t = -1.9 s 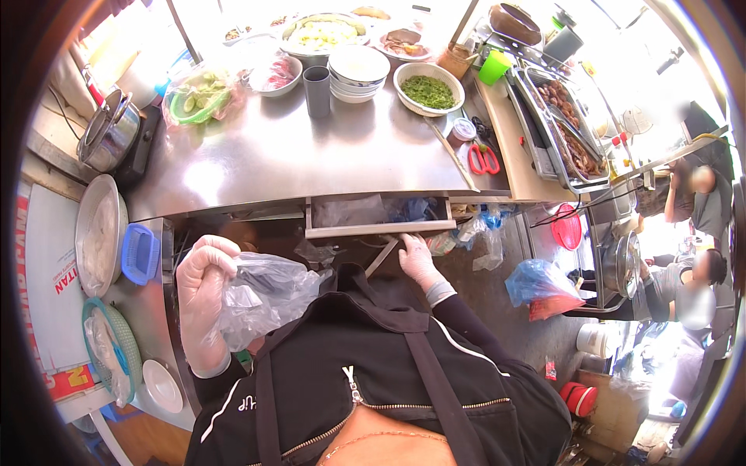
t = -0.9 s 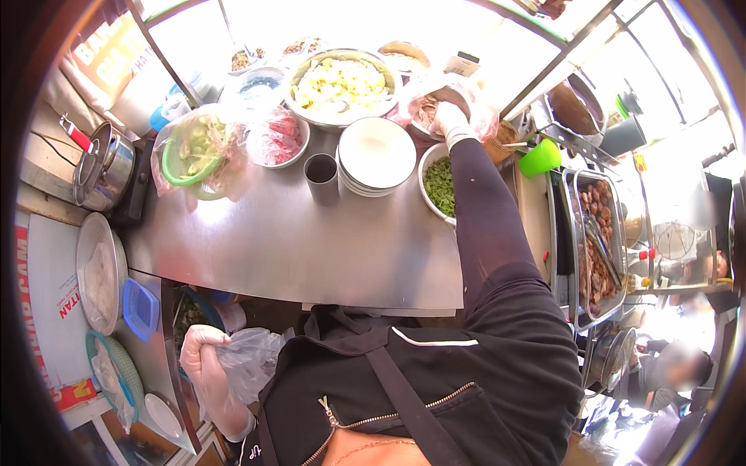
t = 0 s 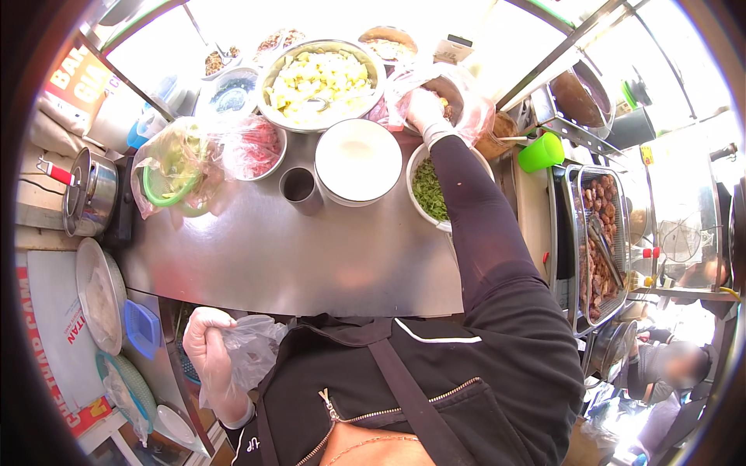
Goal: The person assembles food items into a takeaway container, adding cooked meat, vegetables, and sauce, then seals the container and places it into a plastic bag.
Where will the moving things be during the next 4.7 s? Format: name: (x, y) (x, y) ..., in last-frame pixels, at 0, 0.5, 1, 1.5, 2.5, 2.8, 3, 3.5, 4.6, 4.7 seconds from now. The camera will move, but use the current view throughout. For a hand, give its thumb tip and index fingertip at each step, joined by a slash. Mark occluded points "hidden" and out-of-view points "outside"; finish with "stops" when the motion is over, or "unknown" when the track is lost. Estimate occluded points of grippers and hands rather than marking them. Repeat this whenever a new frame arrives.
clear plastic bag: (249, 349) (252, 351) (254, 354) (261, 358) (427, 392) (501, 398) (520, 385) (552, 361) (555, 396) (553, 396)
cooked meat slices: hidden hidden (414, 112) (433, 90) (542, 402) (570, 426) (593, 422) (643, 375) (633, 310) (630, 309)
left hand: (217, 325)/(226, 328) (218, 331)/(227, 333) (218, 332)/(226, 333) (226, 331)/(237, 328) (423, 382)/(427, 391) (500, 390)/(501, 397) (523, 376)/(522, 382) (554, 353)/(553, 356) (554, 397)/(556, 398) (552, 398)/(554, 399)
right hand: (407, 107)/(411, 103) (414, 108)/(416, 105) (405, 103)/(409, 103) (426, 98)/(433, 90) (541, 405)/(540, 400) (570, 428)/(570, 423) (592, 424)/(592, 421) (643, 377)/(643, 373) (633, 314)/(632, 309) (630, 314)/(629, 310)

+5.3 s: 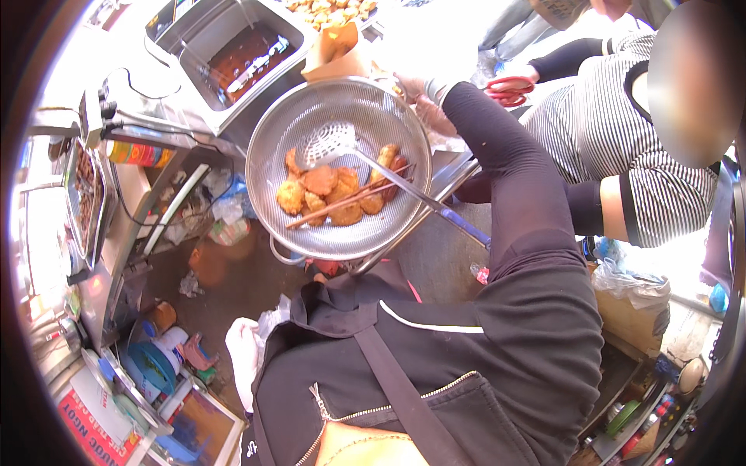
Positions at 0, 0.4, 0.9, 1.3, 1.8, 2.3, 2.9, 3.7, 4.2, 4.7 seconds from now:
clear plastic bag: (273, 320) (274, 323) (268, 326) (241, 358) (207, 397) (168, 385) (138, 380) (127, 374) (126, 375) hidden
handful of cucumber slices: hidden hidden hidden hidden hidden hidden hidden (80, 290) (73, 295) (93, 314)
left hand: (246, 328)/(254, 326) (248, 332)/(256, 329) (244, 332)/(252, 330) (226, 353)/(230, 349) (190, 389)/(189, 383) (161, 386)/(161, 381) (130, 361)/(130, 358) (121, 353)/(121, 350) (120, 352)/(122, 350) (127, 334)/(129, 334)
right hand: (388, 90)/(393, 86) (396, 78)/(401, 76) (431, 53)/(432, 44) (231, 228)/(223, 211) (108, 329)/(105, 327) (81, 324)/(80, 323) (79, 282)/(79, 280) (82, 291)/(83, 290) (70, 294)/(69, 291) (89, 315)/(91, 309)

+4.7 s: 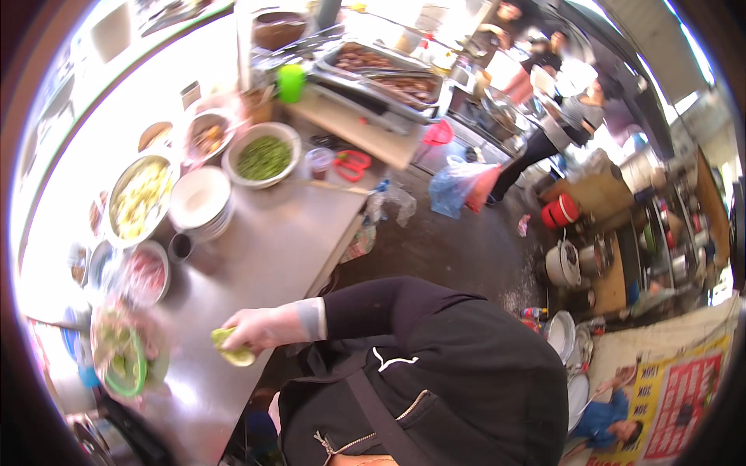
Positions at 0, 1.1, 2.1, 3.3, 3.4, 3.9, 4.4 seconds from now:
clear plastic bag: hidden (468, 212) (519, 210) (545, 190) (542, 197) (494, 232) (390, 352)
white foam takeaway container: (495, 92) (495, 92) (495, 92) (532, 199) (528, 201) (425, 218) (325, 202)
handful of cucumber slices: (232, 346) (592, 168) hidden hidden hidden hidden hidden
left hand: (283, 399)/(288, 398) (471, 200)/(476, 203) (513, 188)/(513, 188) (555, 169)/(551, 170) (554, 176)/(548, 176) (518, 208)/(482, 199) (340, 295)/(327, 283)
right hand: (225, 348)/(218, 342) (591, 164)/(590, 160) (603, 192)/(600, 189) (583, 191)/(573, 187) (582, 191)/(569, 189) (517, 201)/(491, 196) (437, 177)/(404, 188)

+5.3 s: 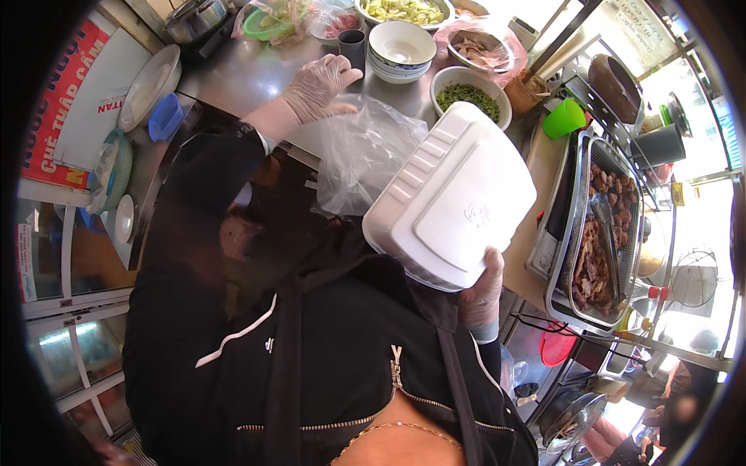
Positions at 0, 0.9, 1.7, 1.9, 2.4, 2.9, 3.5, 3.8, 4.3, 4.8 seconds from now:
clear plastic bag: (364, 151) (338, 49) (335, 83) (373, 120) (383, 141) (410, 152) (389, 155) (379, 151) (381, 150) (372, 113)
white foam takeaway container: (450, 196) (359, 149) (382, 132) (403, 127) (417, 150) (436, 154) (404, 149) (397, 147) (392, 140) (380, 127)
left hand: (355, 98)/(359, 75) (320, 58)/(326, 51) (288, 159)/(297, 160) (320, 212)/(328, 205) (364, 107)/(383, 102) (387, 123)/(398, 125) (407, 156)/(414, 157) (368, 156)/(377, 159) (334, 175)/(342, 166) (312, 18)/(322, 11)
right hand: (493, 249)/(478, 217) (412, 179)/(388, 158) (420, 159)/(403, 142) (444, 161)/(425, 141) (458, 188)/(431, 167) (454, 179)/(431, 161) (402, 150)/(398, 148) (392, 158)/(398, 157) (448, 142)/(447, 138) (464, 75)/(461, 61)

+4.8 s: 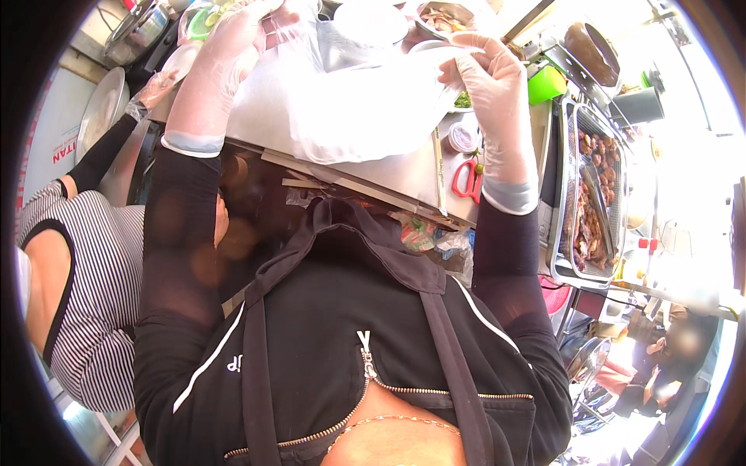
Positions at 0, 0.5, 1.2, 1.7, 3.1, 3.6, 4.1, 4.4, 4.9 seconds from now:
clear plastic bag: (356, 105) (356, 90) (342, 73) (313, 46) (363, 103) (346, 122) (307, 156) (284, 155) (174, 320)
small lidded sauce cup: (463, 137) (463, 137) (463, 137) (485, 123) (354, 103) (354, 103) (354, 103) (354, 103) hidden
wrapped chopsticks: (439, 169) (439, 169) (439, 169) (439, 169) (439, 174) (399, 91) (323, 161) hidden hidden
left hand: (271, 7)/outside (295, 14)/outside (278, 43)/(300, 28) (279, 46)/(310, 28) (280, 84)/(297, 49) (294, 91)/(308, 57) (288, 100)/(295, 67) (247, 237)/(234, 196) (247, 359)/(246, 347)
right hand: (457, 56)/(450, 41) (443, 87)/(436, 74) (474, 120)/(490, 104) (475, 129)/(498, 103) (439, 189)/(443, 183) (413, 126)/(412, 120) (377, 164)/(366, 150) (351, 168)/(346, 157) (199, 348)/(192, 352)

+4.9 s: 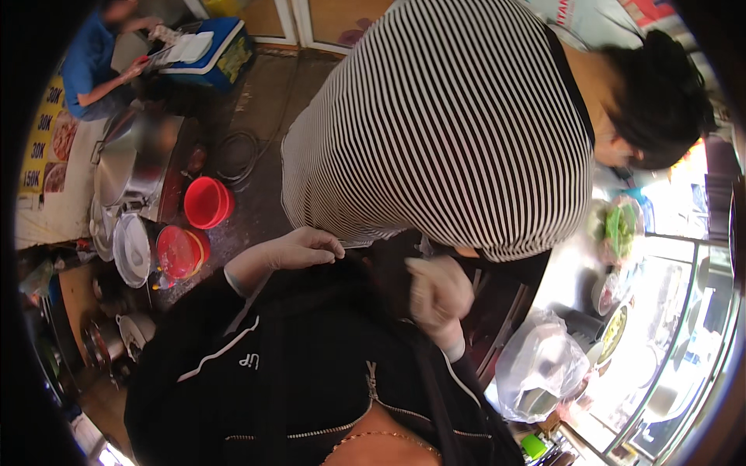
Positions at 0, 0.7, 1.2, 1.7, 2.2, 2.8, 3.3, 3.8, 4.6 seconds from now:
bunch of leafy herbs: hidden hidden hidden (460, 118) (456, 126) (452, 135) (443, 136) (430, 137) (485, 287)
left hand: (331, 259)/(342, 255) (211, 195)/(218, 192) (193, 240)/(193, 245) (210, 228)/(210, 234) (210, 212)/(211, 216) (211, 211)/(212, 215) (216, 190)/(218, 194) (211, 162)/(214, 164) (398, 139)/(410, 139)
right hand: (416, 272)/(413, 262) (326, 137)/(348, 122) (429, 100)/(461, 101) (446, 124)/(469, 121) (478, 131)/(483, 131) (450, 134)/(454, 135) (465, 132)/(465, 131) (442, 128)/(443, 124) (491, 296)/(501, 291)

